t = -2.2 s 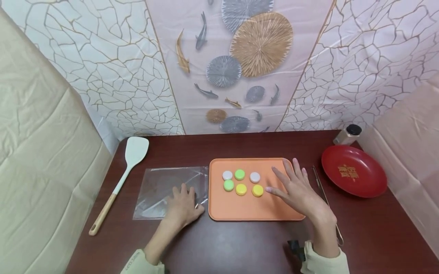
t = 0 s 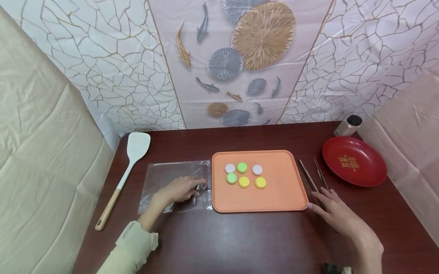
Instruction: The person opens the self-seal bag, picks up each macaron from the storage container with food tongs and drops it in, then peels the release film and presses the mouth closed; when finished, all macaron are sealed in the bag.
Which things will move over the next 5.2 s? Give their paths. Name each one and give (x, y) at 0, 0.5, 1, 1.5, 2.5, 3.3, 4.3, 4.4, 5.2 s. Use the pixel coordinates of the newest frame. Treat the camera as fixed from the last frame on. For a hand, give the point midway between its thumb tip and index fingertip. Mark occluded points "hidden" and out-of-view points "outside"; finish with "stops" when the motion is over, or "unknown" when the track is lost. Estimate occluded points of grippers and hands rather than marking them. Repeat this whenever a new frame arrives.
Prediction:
metal food tongs: (319, 186) (319, 186) (319, 186) (319, 186) (319, 186) (312, 190) (314, 191) (314, 189) (284, 189)
left hand: (209, 190) (209, 186) (202, 190) (205, 195) (204, 195) (202, 193) (205, 193) (204, 191) (201, 182)
right hand: (312, 198) (310, 199) (308, 199) (308, 199) (314, 192) (320, 193) (321, 191) (322, 192) (298, 196)

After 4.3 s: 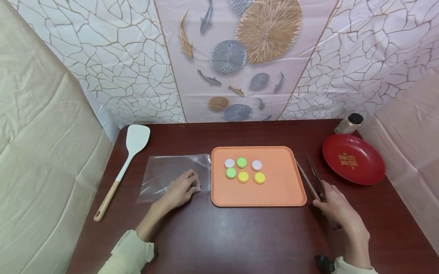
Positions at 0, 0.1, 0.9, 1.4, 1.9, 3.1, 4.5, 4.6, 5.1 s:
metal food tongs: (317, 188) (317, 187) (287, 186) (289, 191) (268, 186) (218, 179) (204, 183) (203, 183) (199, 184)
yellow macaron: (259, 177) (259, 177) (259, 177) (260, 178) (238, 174) (189, 175) hidden hidden (166, 182)
left hand: (205, 188) (203, 186) (200, 177) (198, 181) (195, 179) (195, 181) (200, 180) stops
right hand: (320, 189) (321, 190) (297, 192) (298, 196) (279, 192) (226, 183) (214, 184) (214, 184) (207, 184)

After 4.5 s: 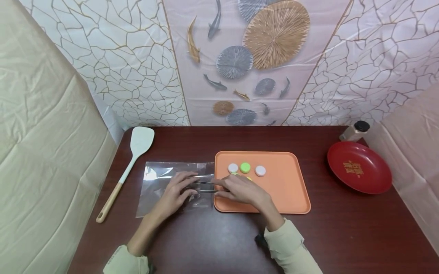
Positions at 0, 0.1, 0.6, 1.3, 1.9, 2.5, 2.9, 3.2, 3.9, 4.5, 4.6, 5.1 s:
clear self-seal plastic bag: (176, 188) (176, 187) (177, 190) (174, 194) (174, 194) (174, 193) (174, 194) stops
metal food tongs: (207, 186) (207, 186) (203, 187) (194, 189) (186, 193) (217, 193) (273, 181) (287, 182) (286, 183) (238, 198) (234, 200) (213, 199)
yellow macaron: hidden hidden (169, 185) (159, 191) (149, 196) stops
pale lavender macaron: (260, 170) (260, 170) (260, 170) (260, 170) (260, 170) (260, 170) (260, 170) (260, 170) (258, 168) (208, 193) (204, 196) (186, 196)
left hand: (204, 184) (204, 183) (207, 184) (200, 184) (196, 185) (195, 188) (196, 190) stops
right hand: (218, 188) (218, 188) (210, 188) (205, 194) (198, 195) (233, 194) (279, 186) (295, 188) (293, 189) (251, 201) (246, 203) (225, 200)

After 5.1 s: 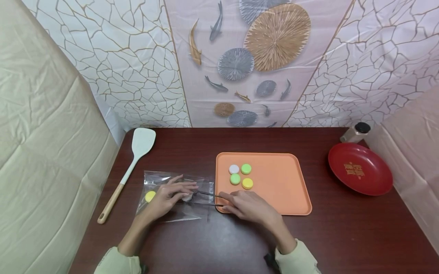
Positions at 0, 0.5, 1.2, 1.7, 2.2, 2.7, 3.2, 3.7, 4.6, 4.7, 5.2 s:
metal food tongs: (214, 200) (204, 196) (196, 193) (191, 194) (189, 194) (211, 196) (241, 196) (274, 194) (272, 195) (269, 195) (236, 198)
pale lavender macaron: (187, 196) (178, 189) (167, 180) (160, 183) (157, 184) stops
yellow macaron: (248, 183) (248, 183) (248, 183) (248, 183) (248, 183) (248, 183) (248, 183) (248, 183) (244, 184) (240, 185) (206, 193)
right hand: (226, 201) (214, 196) (208, 195) (202, 198) (197, 196) (219, 198) (254, 202) (284, 201) (283, 203) (279, 203) (249, 204)

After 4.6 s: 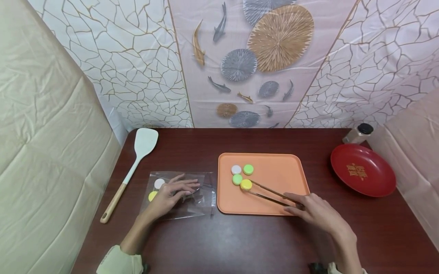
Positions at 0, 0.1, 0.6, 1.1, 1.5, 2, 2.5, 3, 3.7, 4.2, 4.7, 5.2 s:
metal food tongs: (274, 196) (272, 196) (238, 199) (213, 201) (205, 198) (201, 196) (204, 198) (238, 195) (273, 182) (273, 182) (257, 191) (232, 198)
yellow macaron: (246, 184) (242, 185) (208, 193) (185, 198) hidden hidden hidden hidden hidden hidden hidden hidden
green macaron: (248, 169) (248, 169) (248, 169) (248, 169) (248, 169) (248, 169) (248, 169) (248, 169) (248, 169) (248, 170) (229, 181) (202, 192)
right hand: (285, 204) (282, 204) (251, 204) (227, 204) (219, 200) (213, 197) (214, 199) (251, 199) (283, 189) (282, 190) (269, 196) (243, 202)

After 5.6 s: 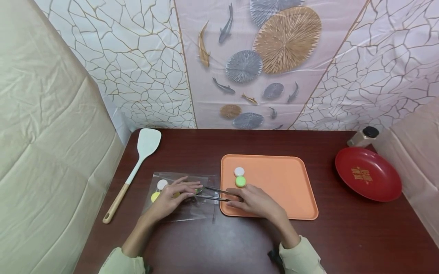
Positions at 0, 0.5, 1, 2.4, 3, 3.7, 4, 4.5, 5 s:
metal food tongs: (220, 196) (211, 192) (205, 193) (258, 194) (266, 196) (267, 197) (264, 199) (246, 202) (226, 204)
green macaron: (195, 189) (185, 182) (177, 180) stops
green macaron: (241, 181) (241, 181) (241, 181) (241, 181) (241, 181) (240, 184) (237, 186) (217, 193) (197, 200)
right hand: (231, 200) (221, 194) (211, 191) (269, 200) (276, 203) (276, 206) (273, 207) (258, 207) (241, 211)

